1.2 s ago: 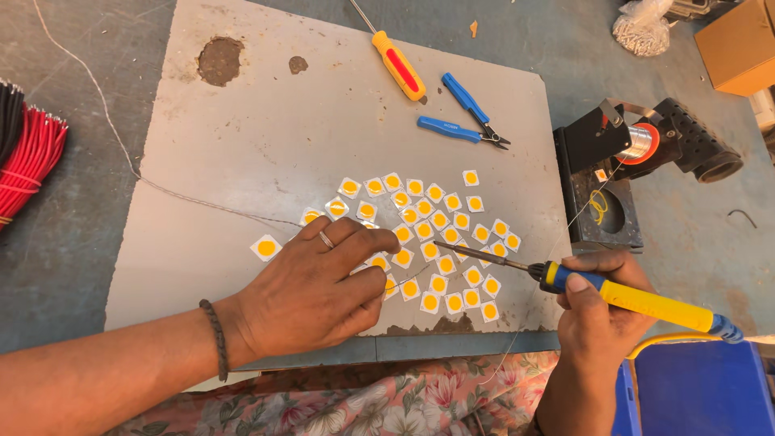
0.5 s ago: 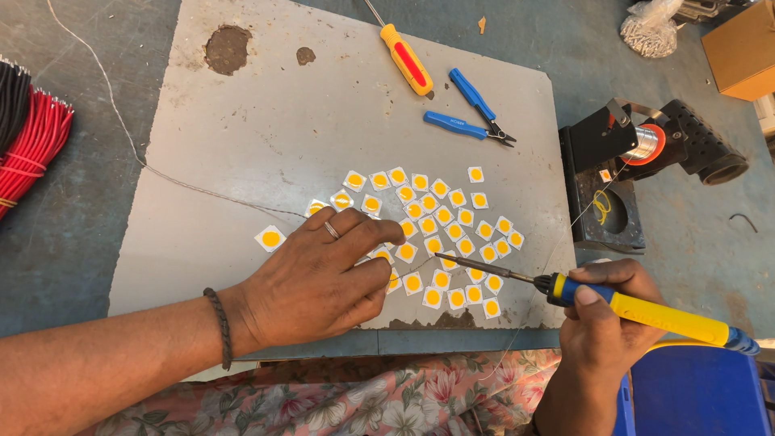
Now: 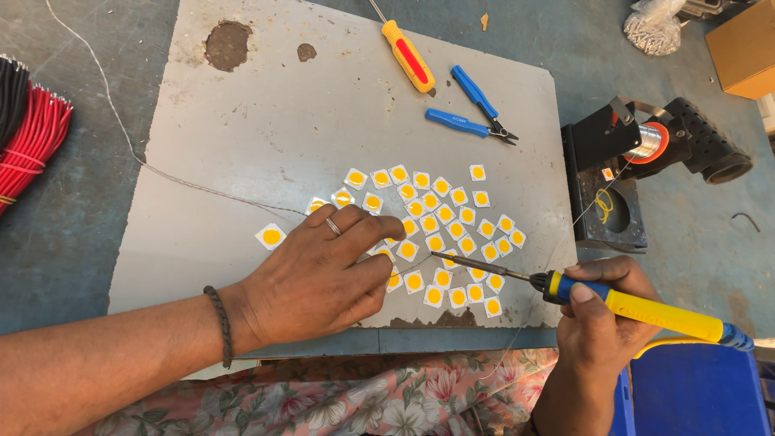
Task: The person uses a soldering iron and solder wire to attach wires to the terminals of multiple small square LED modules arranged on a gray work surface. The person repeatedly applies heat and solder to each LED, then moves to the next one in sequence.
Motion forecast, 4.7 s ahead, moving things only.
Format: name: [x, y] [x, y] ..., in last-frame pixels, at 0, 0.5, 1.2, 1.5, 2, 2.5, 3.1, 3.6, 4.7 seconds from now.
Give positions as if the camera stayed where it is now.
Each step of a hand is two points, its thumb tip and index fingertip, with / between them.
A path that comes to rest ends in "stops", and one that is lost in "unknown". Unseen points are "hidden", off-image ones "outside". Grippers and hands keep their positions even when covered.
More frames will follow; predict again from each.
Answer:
yellow and blue soldering iron: [605, 299] [612, 302] [595, 293] [620, 302] [616, 309] [613, 311] [597, 277] [594, 278] [584, 274]
thin silver solder wire: [230, 197] [222, 197] [221, 194] [222, 194] [214, 187] [212, 187] [205, 197] stops
left hand: [377, 291]/[369, 281] [366, 287]/[357, 274] [369, 283]/[361, 270] [369, 274]/[363, 260] [356, 252]/[359, 237] [354, 243]/[354, 227] [367, 244]/[360, 232] [370, 252]/[357, 246] [358, 258]/[343, 245]
right hand: [588, 293]/[581, 281] [594, 295]/[587, 282] [575, 287]/[570, 273] [601, 297]/[595, 283] [598, 306]/[593, 290] [594, 309]/[592, 291] [576, 270]/[576, 257] [571, 270]/[572, 257] [560, 265]/[561, 250]

